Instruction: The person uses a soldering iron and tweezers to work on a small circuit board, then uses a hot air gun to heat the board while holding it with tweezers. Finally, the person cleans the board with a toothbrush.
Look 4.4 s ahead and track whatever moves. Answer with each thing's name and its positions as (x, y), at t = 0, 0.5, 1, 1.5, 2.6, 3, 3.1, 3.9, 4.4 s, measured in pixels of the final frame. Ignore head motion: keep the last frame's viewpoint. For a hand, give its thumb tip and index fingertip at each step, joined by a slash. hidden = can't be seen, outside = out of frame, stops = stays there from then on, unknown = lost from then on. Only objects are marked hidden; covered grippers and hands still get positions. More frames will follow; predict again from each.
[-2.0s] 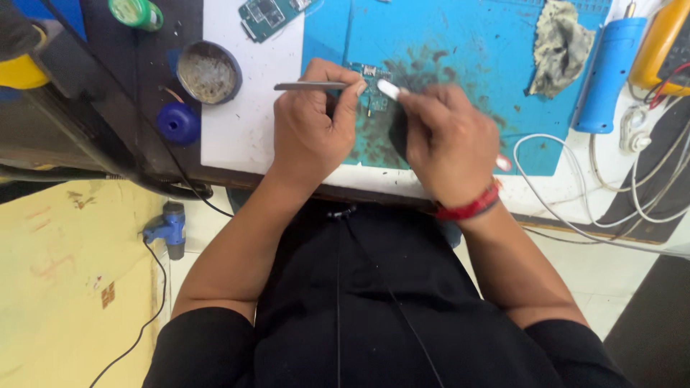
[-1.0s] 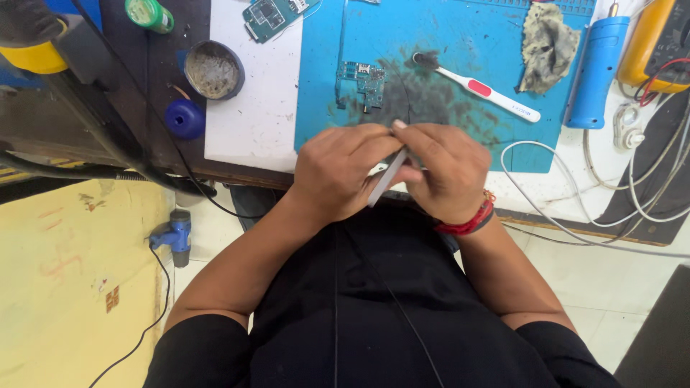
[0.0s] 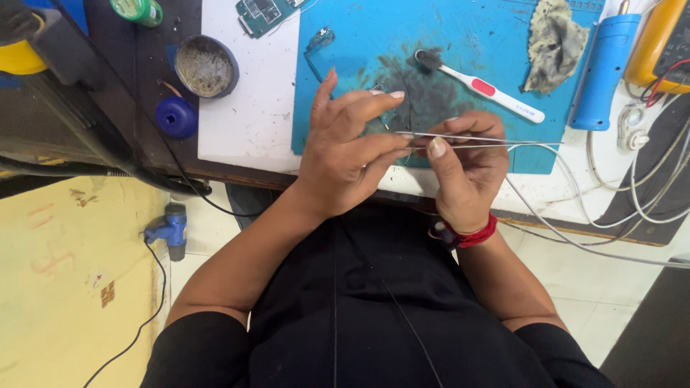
metal tweezers: (478, 141) (474, 143) (450, 102) (440, 117) stops
left hand: (406, 154)/(403, 141) (399, 165)/(391, 151) (381, 124)/(358, 86) (379, 118)/(362, 93) stops
right hand: (434, 143)/(454, 127) (434, 144)/(450, 134) (430, 97)/(441, 89) (409, 99)/(419, 96) stops

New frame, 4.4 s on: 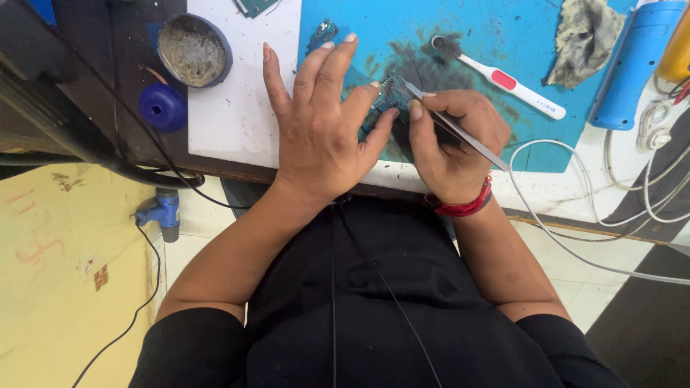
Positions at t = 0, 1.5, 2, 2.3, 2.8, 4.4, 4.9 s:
metal tweezers: (453, 124) (492, 117) (459, 123) (458, 121) stops
left hand: (388, 116)/(367, 95) (394, 131)/(379, 128) (384, 116)/(369, 90) (374, 111)/(368, 94) stops
right hand: (417, 102)/(429, 102) (460, 108)/(466, 101) (422, 102)/(429, 88) (418, 103)/(424, 92) stops

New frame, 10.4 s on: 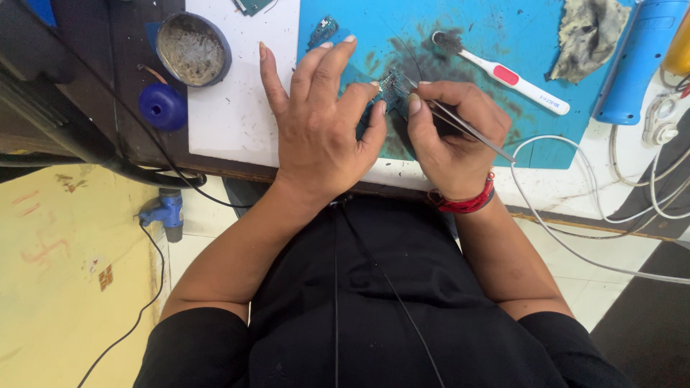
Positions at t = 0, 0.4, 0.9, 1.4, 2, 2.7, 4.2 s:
metal tweezers: (454, 119) (454, 119) (453, 120) (451, 128) (446, 130) (439, 136) (435, 140)
right hand: (416, 99)/(424, 89) (415, 98)/(423, 89) (415, 100)/(424, 91) (410, 103)/(418, 95) (408, 104)/(416, 95) (404, 106)/(413, 98) (405, 109)/(413, 106)

